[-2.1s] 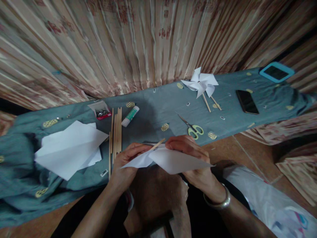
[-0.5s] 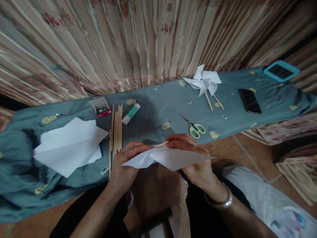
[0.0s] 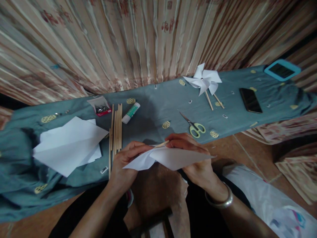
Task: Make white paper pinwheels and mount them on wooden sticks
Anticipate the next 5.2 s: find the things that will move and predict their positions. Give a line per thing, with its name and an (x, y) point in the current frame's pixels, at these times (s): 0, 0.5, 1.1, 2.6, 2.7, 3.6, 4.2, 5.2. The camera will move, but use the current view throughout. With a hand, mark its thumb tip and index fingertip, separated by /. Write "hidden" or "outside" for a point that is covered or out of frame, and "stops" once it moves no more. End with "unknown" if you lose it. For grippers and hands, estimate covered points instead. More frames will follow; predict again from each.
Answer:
white paper pinwheel on a wooden stick: (160, 157) (159, 153) (160, 157) (160, 156) (161, 155) (160, 155) (159, 152) (160, 143)
left hand: (152, 154)/(155, 150) (149, 156)/(151, 153) (150, 155)/(154, 153) (149, 156)/(153, 159) (147, 157)/(153, 161) (149, 157)/(155, 158) (149, 156)/(151, 166) (150, 153)/(149, 164)
right hand: (173, 151)/(166, 147) (172, 148)/(166, 149) (172, 151)/(167, 148) (173, 150)/(166, 146) (172, 149)/(168, 146) (170, 151)/(166, 142) (171, 147)/(165, 146) (162, 142)/(164, 143)

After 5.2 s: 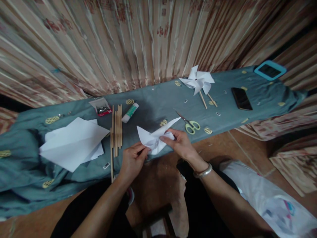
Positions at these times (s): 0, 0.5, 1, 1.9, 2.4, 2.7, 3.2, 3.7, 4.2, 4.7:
white paper pinwheel on a wooden stick: (158, 139) (157, 139) (158, 137) (160, 134) (159, 131) (156, 124) (150, 108) (159, 102) stops
left hand: (148, 148)/(148, 158) (148, 148)/(148, 159) (150, 148)/(153, 153) (145, 150)/(149, 150) (145, 149)/(148, 149) (145, 145)/(146, 144) (147, 136)/(144, 132) (158, 133)/(155, 127) stops
right hand: (159, 138)/(162, 139) (160, 139)/(165, 141) (159, 137)/(163, 138) (162, 134)/(165, 135) (163, 128)/(163, 130) (175, 114)/(169, 121) (168, 125)/(166, 126) (166, 129)/(164, 127) (156, 144)/(156, 149) (151, 151)/(154, 152)

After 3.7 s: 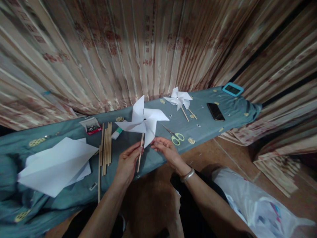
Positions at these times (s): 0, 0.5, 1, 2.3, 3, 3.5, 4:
white paper pinwheel on a wooden stick: (145, 120) (142, 119) (144, 120) (148, 124) (149, 124) (146, 123) (149, 127)
left hand: (145, 147)/(143, 142) (145, 146)/(142, 141) (146, 147)/(143, 143) (150, 152)/(147, 148) (152, 152)/(150, 146) (149, 151)/(146, 147) (150, 155)/(148, 150)
right hand: (152, 143)/(151, 141) (144, 158)/(145, 163) (139, 165)/(142, 166) (156, 141)/(157, 144) (152, 144)/(154, 149) (158, 139)/(160, 146) (169, 129)/(170, 128)

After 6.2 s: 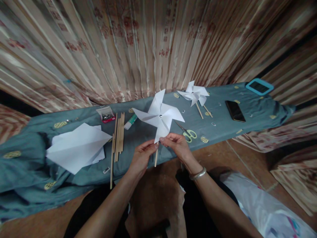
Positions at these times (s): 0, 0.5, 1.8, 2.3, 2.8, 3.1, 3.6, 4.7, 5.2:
white paper pinwheel on a wooden stick: (160, 116) (158, 119) (151, 127) (151, 126) (154, 125) (154, 125) (156, 124) stops
left hand: (160, 145)/(158, 141) (158, 150)/(155, 145) (155, 157)/(150, 151) (155, 156)/(151, 150) (158, 156)/(153, 149) (158, 156)/(153, 149) (157, 157)/(152, 149) (159, 153)/(155, 147) (159, 153)/(155, 147)
right hand: (158, 140)/(163, 143) (191, 122)/(190, 124) (167, 141)/(169, 142) (161, 146)/(163, 147) (154, 150)/(158, 152) (152, 150)/(156, 152) (185, 127)/(185, 130) (175, 136)/(176, 141) (167, 145)/(170, 150)

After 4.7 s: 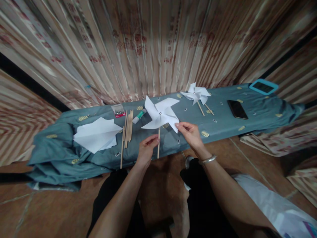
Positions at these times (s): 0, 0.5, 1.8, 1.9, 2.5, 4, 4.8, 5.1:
right hand: (175, 124)/(176, 130) (167, 130)/(171, 137) (169, 127)/(171, 137) (175, 123)/(177, 133) (182, 120)/(181, 121) (168, 131)/(169, 134) (161, 135)/(162, 139) (159, 135)/(162, 141)

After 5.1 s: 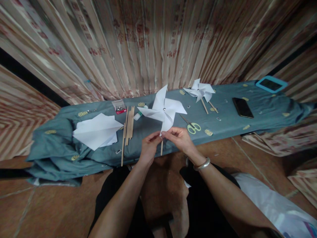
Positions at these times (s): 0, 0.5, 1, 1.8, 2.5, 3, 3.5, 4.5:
white paper pinwheel on a wooden stick: (164, 110) (159, 103) (164, 98) (209, 77) (211, 84) (212, 88) (209, 89) (193, 89)
left hand: (165, 136)/(162, 133) (164, 132)/(161, 129) (162, 129)/(160, 126) (162, 130)/(160, 128) (164, 132)/(162, 130) (163, 134)/(161, 132) (159, 134)/(157, 133) (99, 150)/(101, 143)
right hand: (162, 133)/(164, 138) (159, 141)/(161, 144) (166, 132)/(168, 136) (212, 103)/(213, 105) unknown

